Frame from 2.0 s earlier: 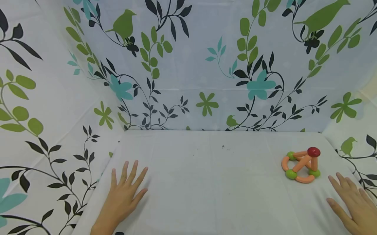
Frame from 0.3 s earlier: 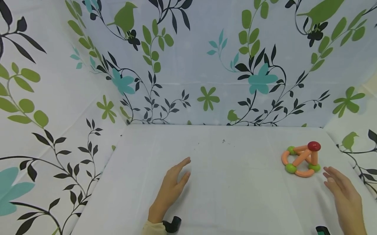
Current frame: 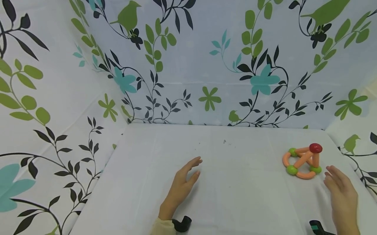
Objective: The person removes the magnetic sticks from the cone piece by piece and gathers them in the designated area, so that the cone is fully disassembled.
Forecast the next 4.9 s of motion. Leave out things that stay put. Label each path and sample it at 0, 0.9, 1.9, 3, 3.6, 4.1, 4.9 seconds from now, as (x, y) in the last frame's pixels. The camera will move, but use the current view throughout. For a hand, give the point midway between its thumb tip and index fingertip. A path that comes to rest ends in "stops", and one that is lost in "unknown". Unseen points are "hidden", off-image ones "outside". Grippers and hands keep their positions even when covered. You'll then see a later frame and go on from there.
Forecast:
red magnetic ball: (316, 148) (316, 148) (297, 146) (259, 150) (237, 155) (230, 156) (229, 155)
orange ring base with green balls: (302, 164) (302, 164) (285, 162) (252, 166) (235, 169) (228, 171) (227, 170)
straight orange magnetic stick: (316, 160) (316, 160) (298, 158) (263, 162) (242, 165) (236, 166) (235, 167)
straight orange magnetic stick: (303, 150) (303, 150) (287, 149) (252, 152) hidden hidden hidden
left hand: (197, 164) (224, 161) (230, 164) (229, 166) (227, 165) (224, 163) (222, 160)
right hand: (326, 170) (321, 161) (293, 163) (259, 164) (239, 170) (235, 172) (235, 162)

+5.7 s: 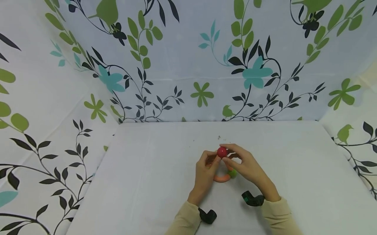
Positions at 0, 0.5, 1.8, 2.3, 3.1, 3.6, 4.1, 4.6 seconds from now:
red magnetic ball: (222, 152) (222, 153) (223, 153) (222, 153) (224, 153) (227, 150) (234, 148) (240, 144)
right hand: (219, 153) (218, 154) (219, 154) (219, 154) (221, 153) (224, 152) (230, 149) (236, 145)

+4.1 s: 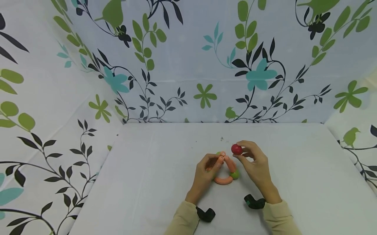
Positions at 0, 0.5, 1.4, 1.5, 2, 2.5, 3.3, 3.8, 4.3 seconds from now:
red magnetic ball: (237, 149) (243, 146) (247, 139) (247, 140) (248, 141) (247, 142) (247, 143) stops
right hand: (233, 151) (239, 147) (243, 139) (243, 140) (245, 142) (245, 143) (245, 142) (247, 141) (250, 147)

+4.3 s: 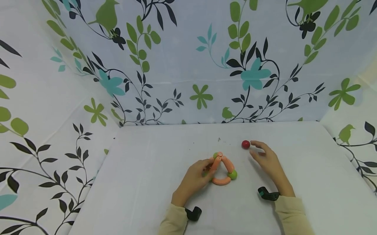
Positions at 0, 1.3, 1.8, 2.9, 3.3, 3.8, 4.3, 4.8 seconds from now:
orange ring base with green balls: (221, 170) (216, 167) (212, 166) stops
straight orange magnetic stick: (229, 164) (223, 162) (218, 163) (221, 163) (226, 165) (228, 167) (228, 165) (233, 162)
left hand: (213, 166) (203, 168) (198, 165) (197, 164) (196, 163) (204, 166) (214, 169) (221, 166)
right hand: (247, 146) (225, 166) (217, 169) (217, 169) (218, 169) (218, 169) (222, 165) (230, 161)

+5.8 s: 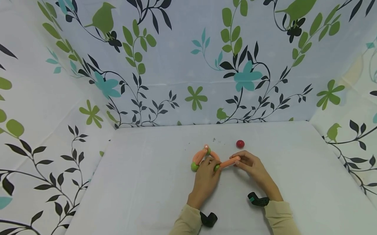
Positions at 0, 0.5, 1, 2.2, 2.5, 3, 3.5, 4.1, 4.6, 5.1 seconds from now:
straight orange magnetic stick: (230, 162) (230, 163) (230, 159) (248, 147) (250, 146) (250, 147) (248, 150) stops
left hand: (218, 165) (218, 166) (218, 167) (213, 177) (212, 177) (212, 178) (212, 177) (211, 176) (205, 173) (200, 172)
right hand: (231, 160) (229, 162) (230, 156) (247, 139) (248, 138) (249, 140) (245, 142) (246, 142) (247, 143) (240, 141)

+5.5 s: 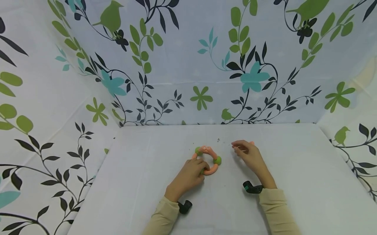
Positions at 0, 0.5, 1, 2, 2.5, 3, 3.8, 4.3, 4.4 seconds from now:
straight orange magnetic stick: (211, 153) (211, 153) (210, 155) (211, 156) (217, 158) (222, 160) (224, 160) (227, 163) (228, 163)
left hand: (201, 171) (199, 171) (197, 171) (196, 170) (198, 169) (210, 164) (214, 164) stops
right hand: (230, 146) (216, 152) (207, 158) (207, 160) (210, 162) (216, 162) (220, 161) (225, 164) (226, 164)

